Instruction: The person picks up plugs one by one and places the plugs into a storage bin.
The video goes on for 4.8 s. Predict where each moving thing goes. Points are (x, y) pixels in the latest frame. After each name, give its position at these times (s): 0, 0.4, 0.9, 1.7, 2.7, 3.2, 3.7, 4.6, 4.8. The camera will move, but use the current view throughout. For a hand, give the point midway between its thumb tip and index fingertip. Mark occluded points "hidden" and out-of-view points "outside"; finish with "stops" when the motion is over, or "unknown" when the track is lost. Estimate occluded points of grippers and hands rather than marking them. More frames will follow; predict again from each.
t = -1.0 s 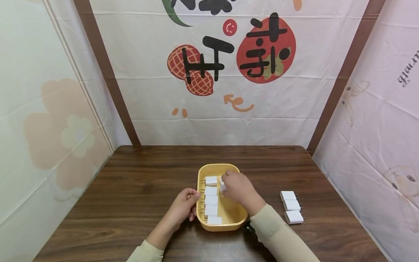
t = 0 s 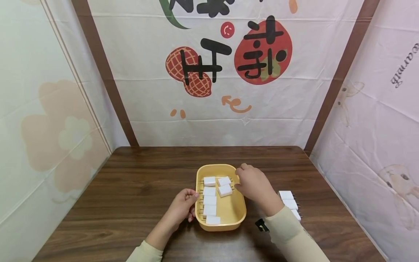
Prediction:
right hand: (228, 180) (236, 179) (246, 180) (258, 182) (266, 187) (267, 191) (270, 194) stops

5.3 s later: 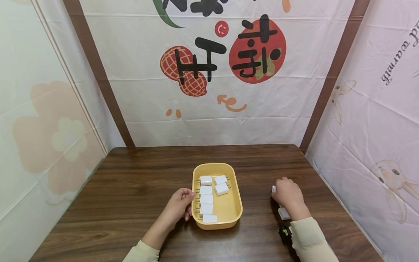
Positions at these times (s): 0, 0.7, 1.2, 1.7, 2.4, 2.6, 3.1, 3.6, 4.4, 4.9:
white charger plug: (274, 189) (270, 186) (264, 183) (256, 182) (241, 183) (237, 184) (227, 187) (224, 190) (220, 197) (220, 199)
right hand: (267, 192) (263, 187) (257, 185) (247, 183) (232, 184) (228, 185) (218, 189) (215, 193) (213, 199) (214, 202)

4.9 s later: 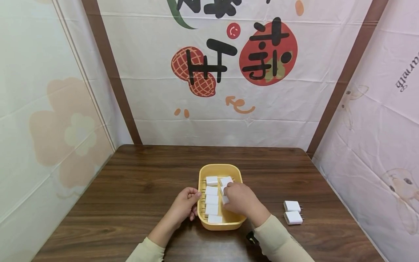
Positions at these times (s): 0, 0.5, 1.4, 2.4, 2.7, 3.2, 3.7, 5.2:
right hand: (220, 202) (218, 201) (217, 199) (217, 199) (217, 199) (217, 193) (219, 191) (249, 188)

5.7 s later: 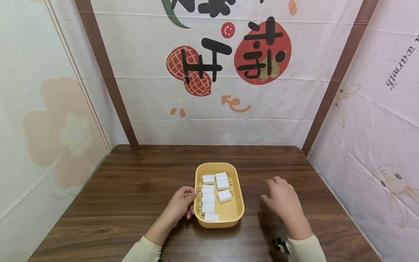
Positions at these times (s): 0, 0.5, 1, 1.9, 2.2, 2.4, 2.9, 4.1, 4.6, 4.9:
right hand: (256, 189) (262, 192) (266, 194) (271, 201) (272, 202) (273, 202) (276, 202) (275, 203) (273, 201) (271, 199)

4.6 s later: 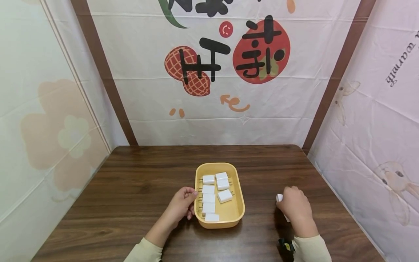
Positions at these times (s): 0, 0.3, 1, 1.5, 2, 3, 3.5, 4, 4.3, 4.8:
white charger plug: (280, 198) (277, 196) (271, 192) (265, 191) (258, 190) (235, 192) (228, 196) (225, 200) (224, 204) (222, 208)
right hand: (274, 200) (272, 199) (264, 195) (258, 193) (252, 193) (228, 195) (221, 199) (218, 203) (218, 206) (217, 210)

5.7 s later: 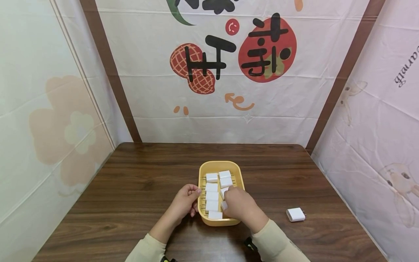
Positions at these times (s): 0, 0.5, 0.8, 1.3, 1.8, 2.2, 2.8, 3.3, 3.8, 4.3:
right hand: (220, 208) (219, 205) (219, 205) (218, 203) (218, 202) (218, 201) (218, 200) (220, 196) (225, 195) (236, 194)

